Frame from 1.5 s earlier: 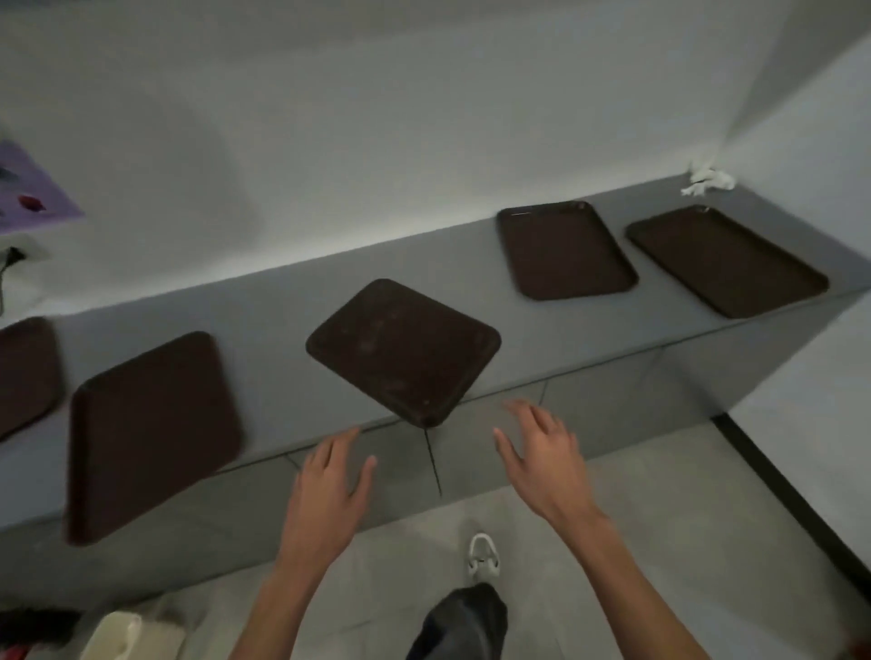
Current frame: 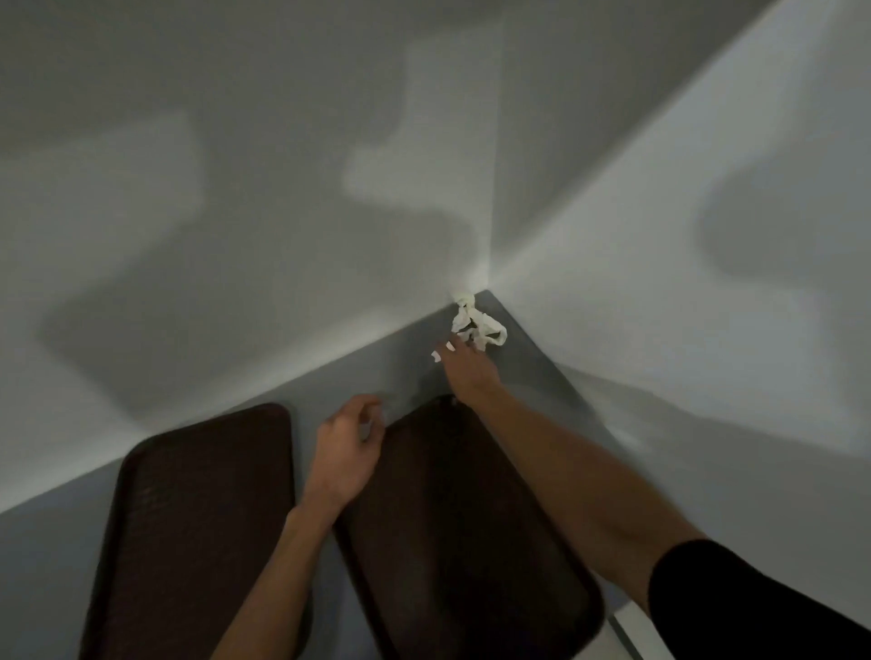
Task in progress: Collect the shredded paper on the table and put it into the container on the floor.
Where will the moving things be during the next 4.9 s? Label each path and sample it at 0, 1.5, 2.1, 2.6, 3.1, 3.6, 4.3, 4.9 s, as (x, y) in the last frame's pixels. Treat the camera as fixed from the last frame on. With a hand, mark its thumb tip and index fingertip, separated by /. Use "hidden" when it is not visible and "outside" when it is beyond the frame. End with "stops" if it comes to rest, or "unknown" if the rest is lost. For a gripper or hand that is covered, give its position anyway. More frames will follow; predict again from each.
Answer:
small white paper scrap: (444, 351) (451, 383) (421, 409) (400, 449) outside hidden hidden hidden
long crumpled white paper strip: (485, 328) (485, 328) (501, 351) (483, 390) (376, 449) outside hidden outside
crumpled white paper bit: (464, 313) (464, 313) (464, 313) (471, 355) (469, 364) stops
left hand: (377, 420)/(381, 404) (438, 395)/(442, 384) (401, 425)/(409, 421) (389, 447)/(400, 447) (250, 613)/(264, 627) outside unknown
right hand: (456, 378)/(440, 346) (445, 421)/(439, 408) (484, 370)/(476, 364) (504, 404)/(497, 401) (367, 503)/(362, 491) outside unknown

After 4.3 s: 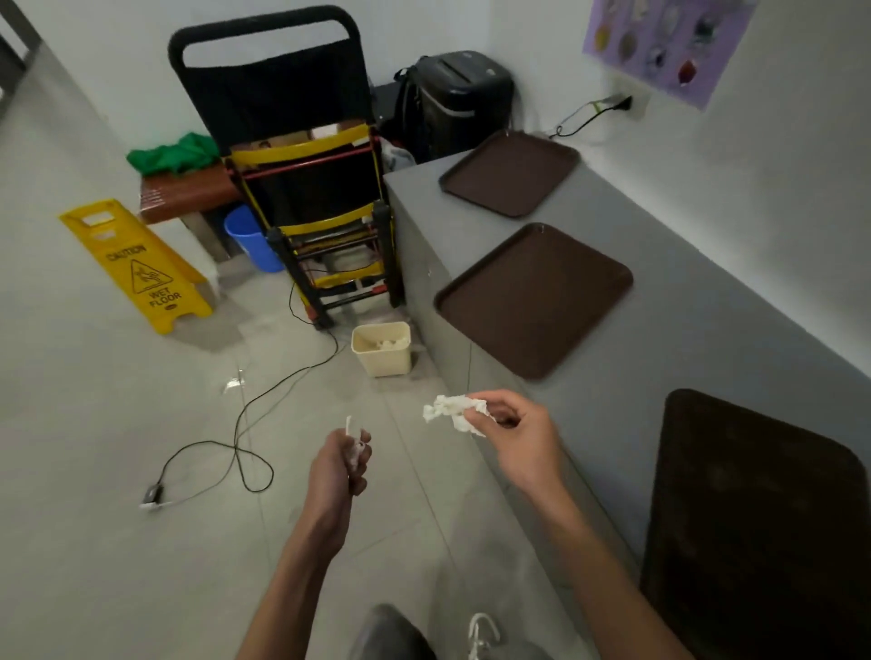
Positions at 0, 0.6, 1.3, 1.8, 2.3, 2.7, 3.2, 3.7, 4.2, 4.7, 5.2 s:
small white paper scrap: (354, 442) (318, 295) hidden hidden hidden hidden hidden hidden hidden hidden hidden
long crumpled white paper strip: (457, 412) (360, 286) hidden hidden hidden hidden hidden hidden hidden hidden hidden
left hand: (357, 439)/(370, 444) (317, 297)/(322, 298) (370, 342)/(371, 343) (355, 317)/(359, 310) (324, 265)/(340, 253) (396, 343)/(423, 324) outside outside unknown
right hand: (467, 416)/(470, 403) (367, 297)/(370, 295) (387, 334)/(391, 337) (387, 315)/(390, 309) (349, 273)/(367, 269) (402, 405)/(439, 421) outside unknown

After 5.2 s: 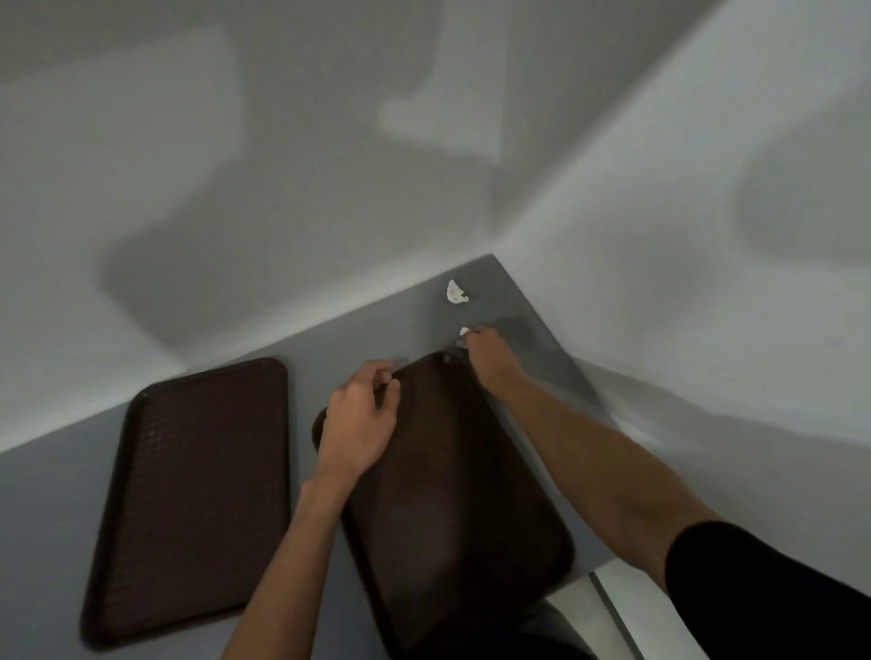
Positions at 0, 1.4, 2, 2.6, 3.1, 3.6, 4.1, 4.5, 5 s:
crumpled white paper bit: (465, 333) (304, 427) outside hidden hidden outside outside hidden hidden
small curved white paper bit: (456, 293) (436, 343) outside outside hidden outside outside hidden hidden
left hand: (393, 381)/(391, 370) (294, 431)/(319, 419) outside unknown
right hand: (469, 341)/(471, 342) (438, 346)/(439, 348) outside outside unknown

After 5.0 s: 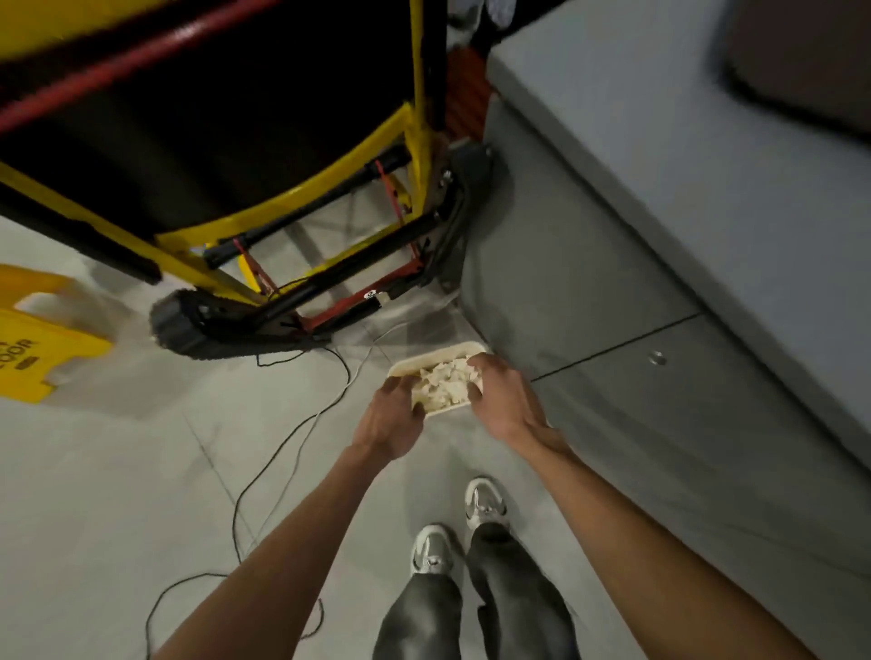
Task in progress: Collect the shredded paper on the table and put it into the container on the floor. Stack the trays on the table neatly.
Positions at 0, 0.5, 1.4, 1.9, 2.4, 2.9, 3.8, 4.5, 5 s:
brown plastic tray: (803, 57) (803, 57) (803, 57) (803, 57) (818, 67) (854, 103) outside outside outside
left hand: (418, 406)/(417, 377) (470, 508)/(474, 423) outside outside (765, 46)/(765, 33) outside unknown
right hand: (473, 385)/(470, 365) (863, 598)/(851, 472) outside outside outside outside unknown

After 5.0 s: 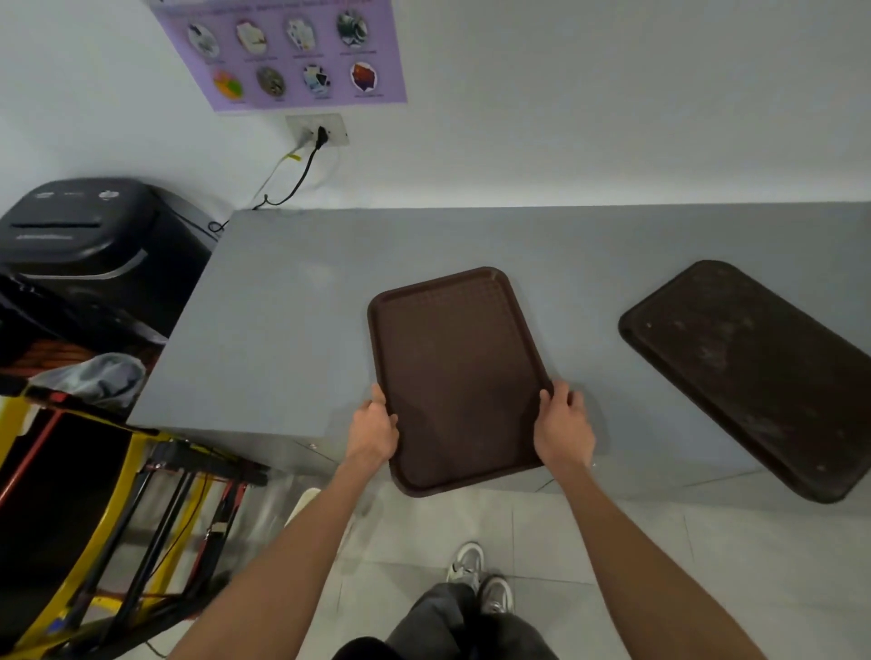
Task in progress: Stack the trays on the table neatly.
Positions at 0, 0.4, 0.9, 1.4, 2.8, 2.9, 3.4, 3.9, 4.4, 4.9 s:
brown plastic tray: (460, 380) (493, 356) (527, 374) (527, 374) (527, 374) (527, 374) hidden hidden hidden hidden
brown plastic tray: (460, 384) (493, 361) hidden hidden hidden hidden hidden hidden hidden hidden
dark scuffed plastic tray: (755, 376) (755, 376) (755, 376) (773, 375) (737, 285) (687, 296) (512, 356) (497, 357) (533, 326) (533, 326)
left hand: (389, 415)/(373, 388) (418, 376)/(408, 354) (477, 363)/(471, 332) (649, 339)/(635, 313) (686, 216)/(681, 234) (615, 253)/(617, 256) (430, 353)/(428, 352) (419, 373)/(413, 345) (478, 348)/(456, 311) (704, 316)/(703, 300)
right hand: (546, 392)/(555, 390) (573, 389)/(582, 382) (679, 410)/(695, 401) outside (797, 382)/(776, 364) (750, 401)/(750, 383) (607, 355)/(611, 341) (578, 380)/(597, 337) (622, 348)/(640, 327) outside

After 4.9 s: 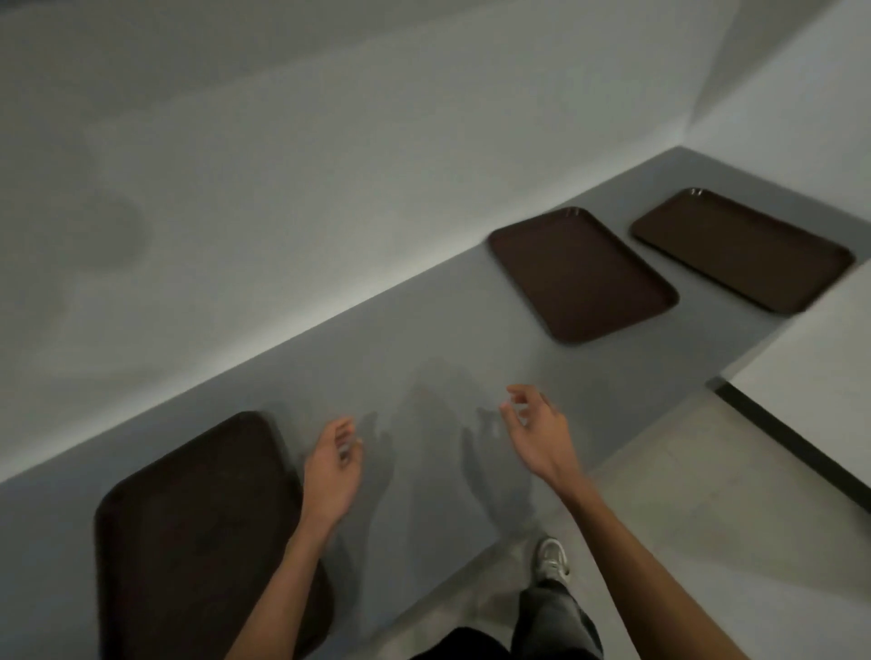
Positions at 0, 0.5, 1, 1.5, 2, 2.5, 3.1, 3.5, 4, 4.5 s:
reddish-brown textured plastic tray: (582, 274) (584, 270) (563, 308) (469, 340) (300, 489) (205, 564) (221, 558) (212, 549) (212, 549) hidden
left hand: (356, 446)/(351, 428) (497, 387)/(505, 371) (508, 308)/(520, 320) (406, 354)/(418, 351) (184, 553)/(167, 550) outside outside/(88, 652) (242, 535)/(218, 503) (559, 383)/(553, 373) (681, 315)/(692, 315)
right hand: (504, 406)/(509, 395) (575, 357)/(579, 346) (541, 356)/(542, 357) (549, 294)/(557, 286) (377, 422)/(376, 399) (272, 514)/(277, 484) (290, 518)/(290, 467) (380, 451)/(384, 413) (679, 345)/(673, 326) (804, 286)/(792, 284)

